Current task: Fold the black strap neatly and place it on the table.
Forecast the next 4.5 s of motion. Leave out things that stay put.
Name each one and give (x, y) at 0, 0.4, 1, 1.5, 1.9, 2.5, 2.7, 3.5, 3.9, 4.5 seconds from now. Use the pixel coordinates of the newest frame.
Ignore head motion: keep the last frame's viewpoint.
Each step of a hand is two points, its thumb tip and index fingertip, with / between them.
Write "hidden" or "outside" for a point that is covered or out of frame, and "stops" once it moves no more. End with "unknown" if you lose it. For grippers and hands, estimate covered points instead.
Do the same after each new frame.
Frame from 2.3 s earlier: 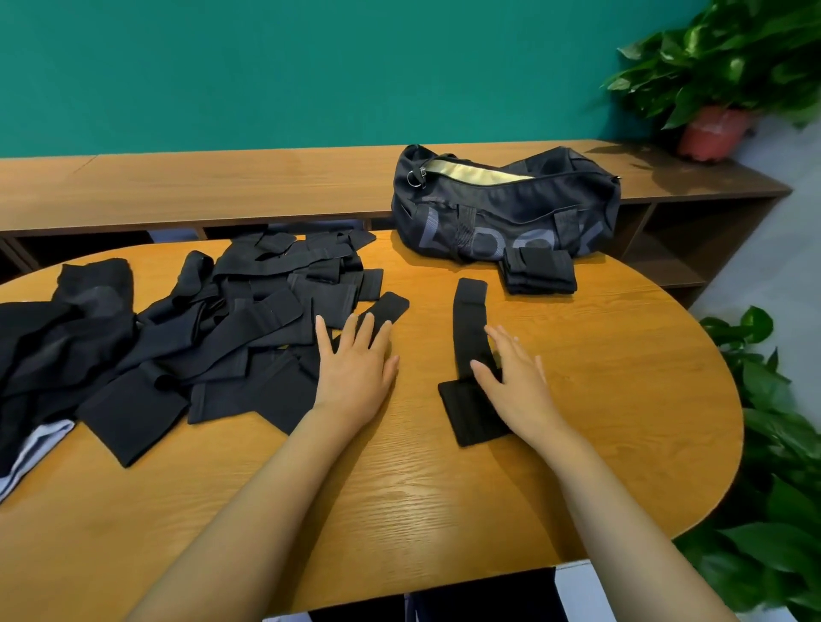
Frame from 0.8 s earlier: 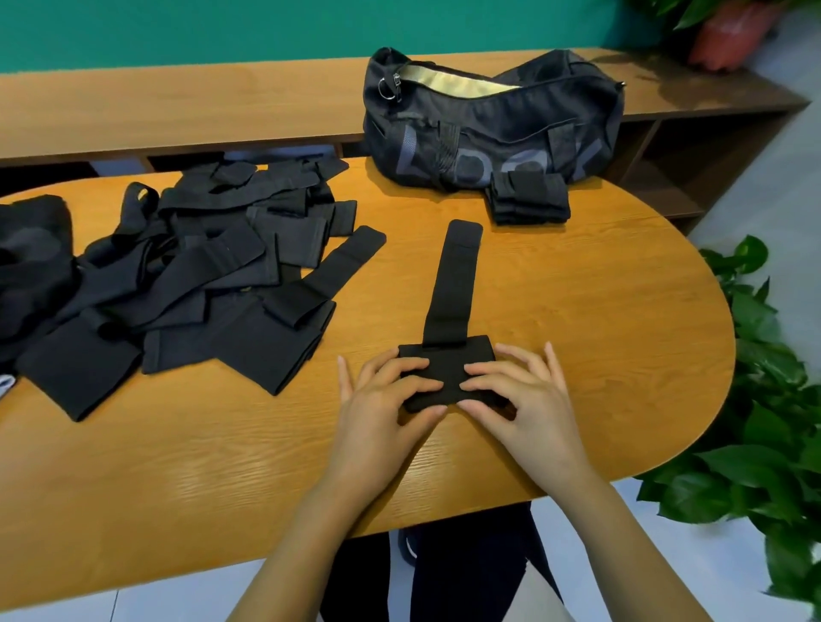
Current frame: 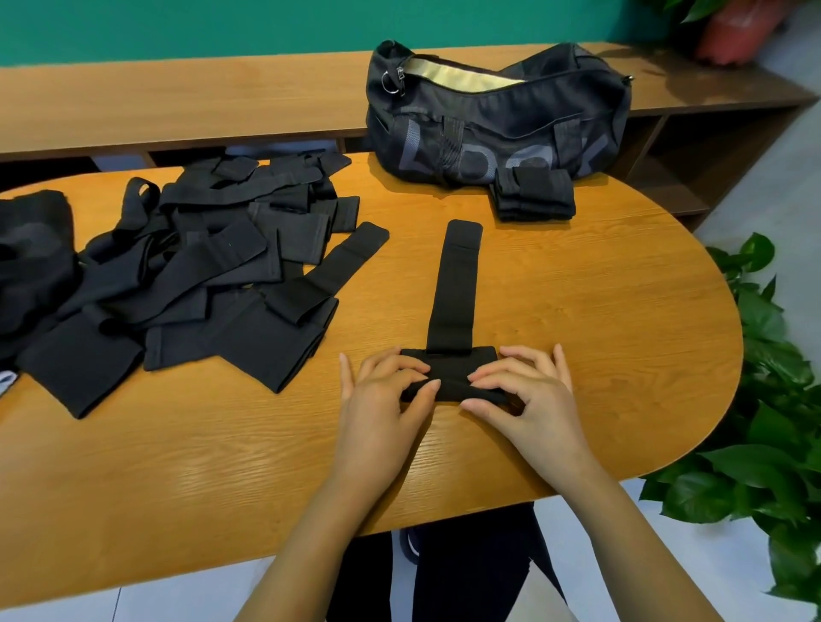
left hand: (434, 376)/(434, 371) (445, 377)/(438, 370) (450, 393)/(444, 371) (434, 374)/(433, 363) (435, 387)/(438, 369) (429, 365)/(410, 352) (438, 374)/(423, 363) (453, 379)/(443, 376) (459, 384)/(452, 373) (458, 389)/(451, 368)
right hand: (462, 396)/(463, 385) (477, 381)/(470, 367) (480, 375)/(479, 364) (476, 384)/(478, 367) (479, 385)/(480, 366) (484, 371)/(509, 344) (483, 372)/(514, 343) (468, 385)/(460, 375) (472, 380)/(465, 379) (478, 379)/(468, 370)

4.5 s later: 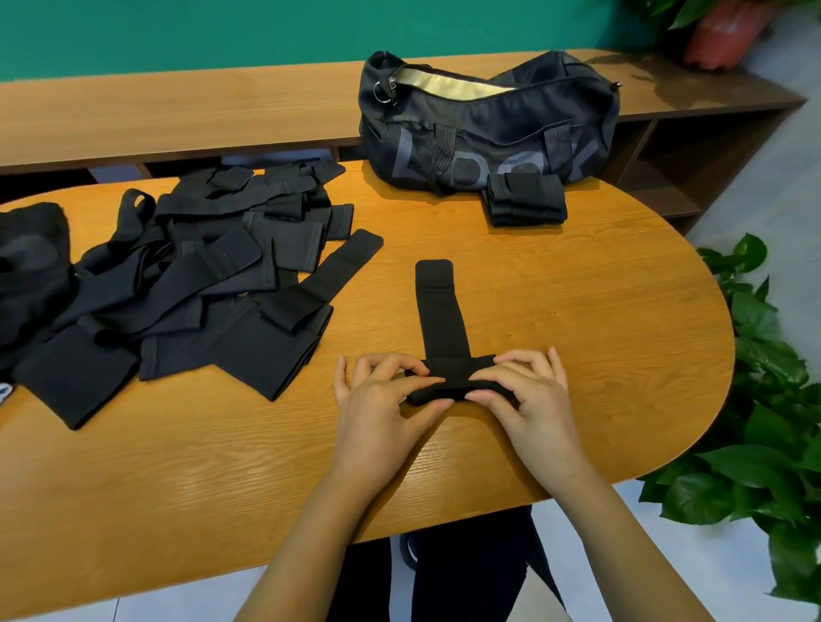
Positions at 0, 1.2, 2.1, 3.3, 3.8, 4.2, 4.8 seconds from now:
left hand: (452, 394)/(445, 373) (444, 389)/(435, 381) (432, 377)/(391, 314) (462, 399)/(448, 375) (452, 394)/(444, 381) (456, 395)/(444, 374) (437, 381)/(436, 372)
right hand: (471, 384)/(462, 375) (467, 379)/(471, 371) (467, 383)/(504, 312) (464, 391)/(454, 377) (460, 397)/(456, 380) (468, 392)/(460, 368) (468, 381)/(471, 364)

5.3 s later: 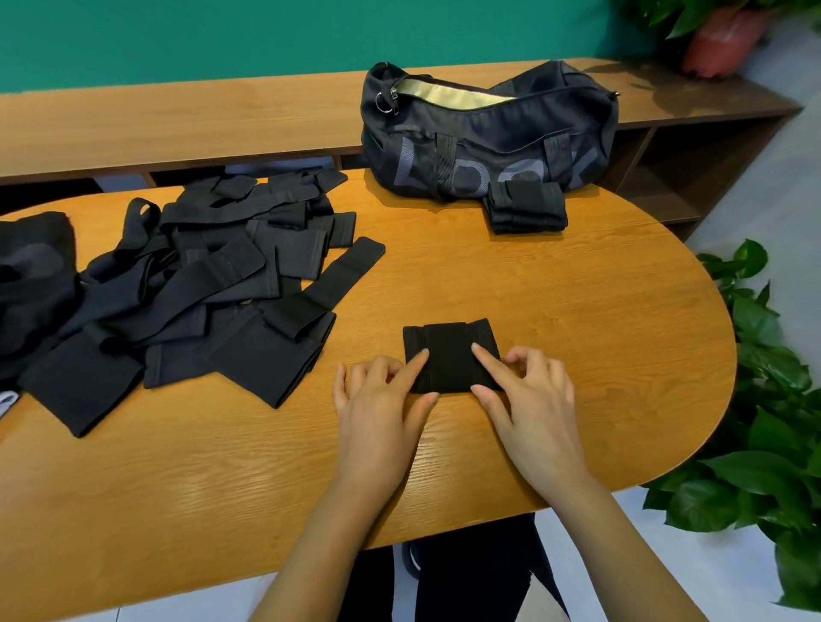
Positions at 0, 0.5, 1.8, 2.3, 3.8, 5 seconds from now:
black wrist wrap strap: (450, 355) (454, 346) (514, 186) (542, 192) (565, 186) (565, 186)
black wrist wrap strap: (291, 331) (291, 331) (291, 331) (291, 331) (291, 331) (375, 325)
stack of folded black straps: (526, 208) (526, 208) (506, 209) (538, 212) (569, 214) (569, 214)
left hand: (433, 389)/(420, 337) (434, 373)/(429, 350) (394, 304)/(373, 292) (394, 307)/(373, 291) (390, 310)/(381, 295) (279, 337)/(272, 311)
right hand: (478, 383)/(481, 338) (482, 379)/(478, 345) (495, 224)/(504, 202) (490, 247)/(503, 233) (497, 220)/(527, 184) (417, 348)/(403, 334)

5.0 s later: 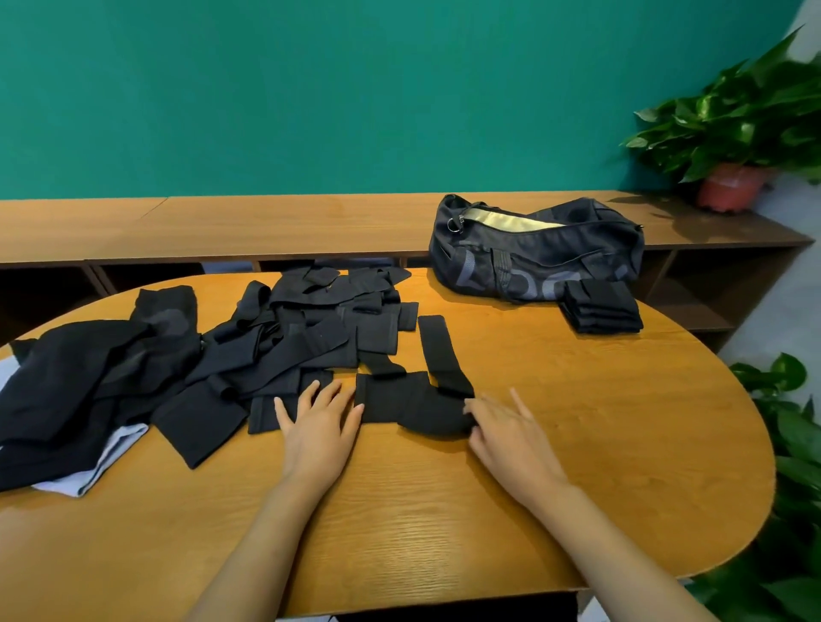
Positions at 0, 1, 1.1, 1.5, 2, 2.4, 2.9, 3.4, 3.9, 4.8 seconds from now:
black wrist wrap strap: (436, 398) (485, 424) (486, 424) (480, 423) (480, 432) (477, 440) (483, 432) (477, 414) (474, 421) (476, 429)
left hand: (358, 400)/(351, 378) (486, 460)/(478, 436) (484, 452)/(477, 440) (471, 438)/(472, 438) (477, 442)/(471, 434) (466, 434)/(463, 439) (466, 438)/(468, 428) (452, 428)/(427, 379) (479, 455)/(468, 419) (482, 448)/(471, 430)
right hand: (474, 421)/(462, 408) (502, 446)/(498, 432) (499, 457)/(494, 433) (493, 438)/(491, 440) (488, 442)/(490, 446) (486, 440)/(491, 433) (495, 431)/(513, 416) (505, 428)/(517, 411) (493, 435)/(486, 419) (495, 440)/(485, 437)

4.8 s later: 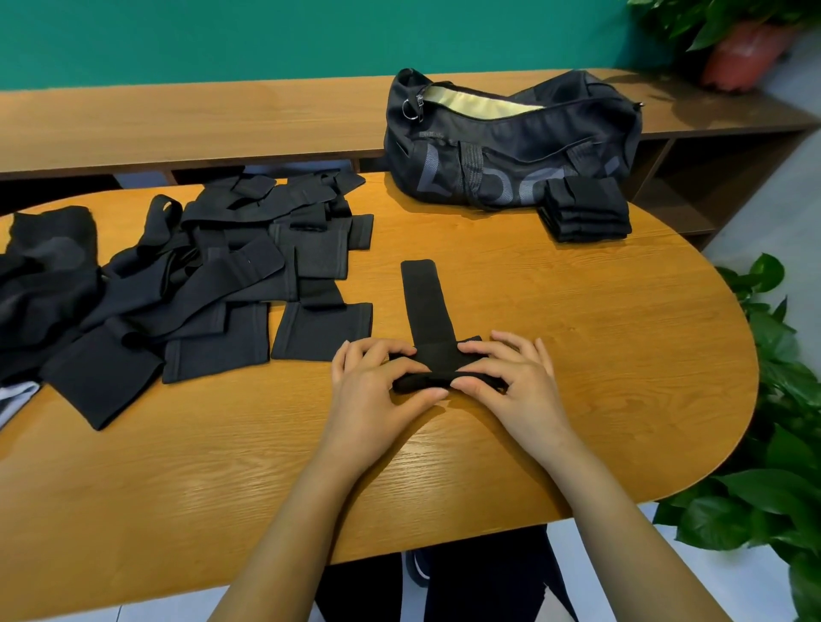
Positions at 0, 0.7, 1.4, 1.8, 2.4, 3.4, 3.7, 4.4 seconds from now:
left hand: (444, 385)/(433, 362) (428, 368)/(423, 357) (428, 373)/(425, 357) (419, 367)/(391, 324) (437, 385)/(437, 354) (434, 374)/(435, 366) (436, 384)/(435, 361) (431, 375)/(428, 365)
right hand: (458, 374)/(449, 369) (453, 382)/(450, 361) (456, 378)/(467, 351) (459, 366)/(485, 323) (463, 361)/(452, 346) (450, 384)/(446, 358) (459, 374)/(453, 364) (460, 369)/(458, 354)

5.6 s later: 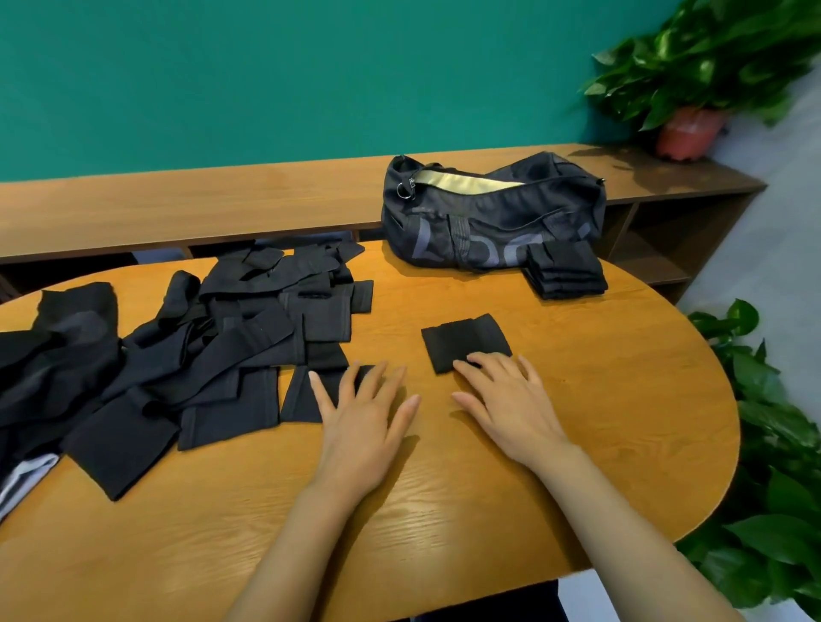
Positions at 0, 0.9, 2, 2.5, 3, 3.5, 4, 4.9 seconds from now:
black wrist wrap strap: (464, 341) (498, 284) stops
black wrist wrap strap: (314, 387) (344, 386) (376, 402) (404, 397) (398, 399) (390, 404) (396, 418) (388, 392)
bunch of loose black straps: (276, 305) (276, 305) (289, 302) (295, 304) (301, 297) (305, 291) (302, 291) (291, 293)
left hand: (413, 397)/(403, 356) (337, 377)/(334, 363) (335, 349)/(328, 317) (334, 348)/(322, 318) (352, 308)/(338, 280) (339, 308)/(334, 293) (329, 304)/(328, 290) (278, 324)/(301, 278)
right hand: (455, 387)/(454, 358) (403, 375)/(395, 343) (384, 397)/(381, 366) (411, 391)/(421, 386) (361, 337)/(372, 314) (376, 344)/(389, 351) (391, 365)/(393, 379) (370, 331)/(369, 326)

